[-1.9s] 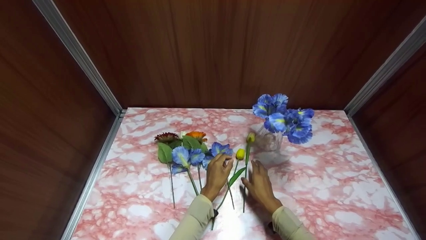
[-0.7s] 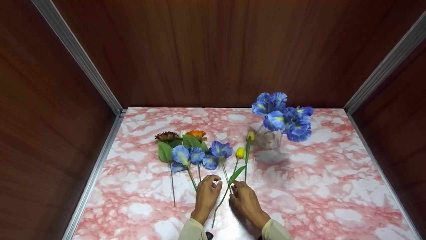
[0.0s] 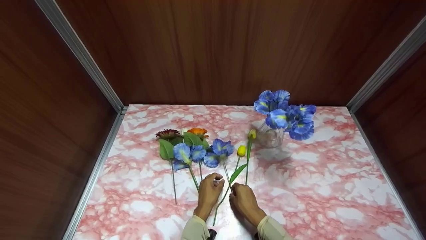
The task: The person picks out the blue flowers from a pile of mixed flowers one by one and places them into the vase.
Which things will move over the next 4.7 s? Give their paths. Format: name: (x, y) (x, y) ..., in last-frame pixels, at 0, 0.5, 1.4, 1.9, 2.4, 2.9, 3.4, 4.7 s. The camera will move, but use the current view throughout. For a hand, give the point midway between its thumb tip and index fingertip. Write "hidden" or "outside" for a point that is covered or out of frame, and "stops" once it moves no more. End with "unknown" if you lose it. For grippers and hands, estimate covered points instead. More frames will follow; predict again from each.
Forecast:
blue iris flower: (222, 152) (217, 151) (214, 147) (213, 146) (207, 139) (200, 133) (206, 126) (222, 115)
left hand: (227, 177) (226, 168) (225, 159) (225, 156) (220, 148) (218, 137) (224, 128) (238, 114)
right hand: (237, 192) (235, 191) (234, 189) (237, 186) (238, 180) (249, 168) (259, 157) (278, 143)

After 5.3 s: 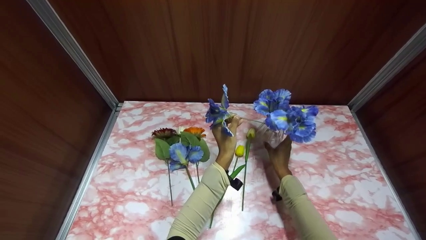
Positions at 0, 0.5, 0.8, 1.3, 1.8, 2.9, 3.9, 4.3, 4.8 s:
blue iris flower: (220, 114) (220, 113) (220, 112) (226, 112) (233, 113) (247, 111) (261, 113) (261, 111) (266, 116)
left hand: (238, 112) (237, 110) (237, 109) (244, 112) (251, 114) (255, 110) (268, 116) (264, 119) (264, 123)

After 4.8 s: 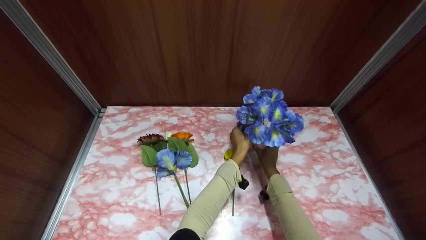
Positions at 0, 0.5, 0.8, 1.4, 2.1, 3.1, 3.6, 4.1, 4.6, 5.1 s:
left hand: (251, 127) (245, 136) (245, 137) (242, 143) (232, 155) (212, 169) (199, 175) (188, 177) (184, 179) (184, 178)
right hand: (262, 137) (262, 138) (262, 138) (263, 147) (250, 157) (232, 170) (220, 176) (210, 181) (194, 196) (193, 203)

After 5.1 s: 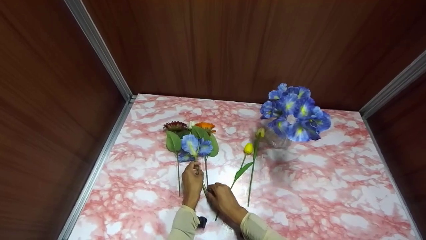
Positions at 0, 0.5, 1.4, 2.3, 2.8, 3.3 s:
blue iris flower: (195, 149) (198, 141) (213, 137) (246, 139) (253, 139) (243, 126)
left hand: (204, 165) (206, 157) (222, 153) (250, 157) (255, 157) (252, 145)
right hand: (211, 189) (217, 186) (233, 182) (253, 187) (258, 187) (274, 162)

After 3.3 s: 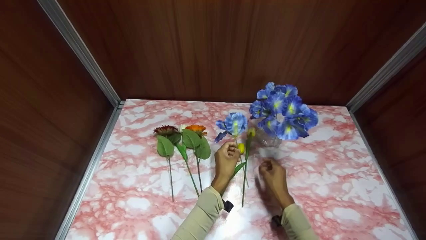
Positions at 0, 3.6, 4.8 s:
blue iris flower: (233, 127) (263, 115) hidden
left hand: (243, 146) (271, 131) unknown
right hand: (266, 161) (281, 134) unknown

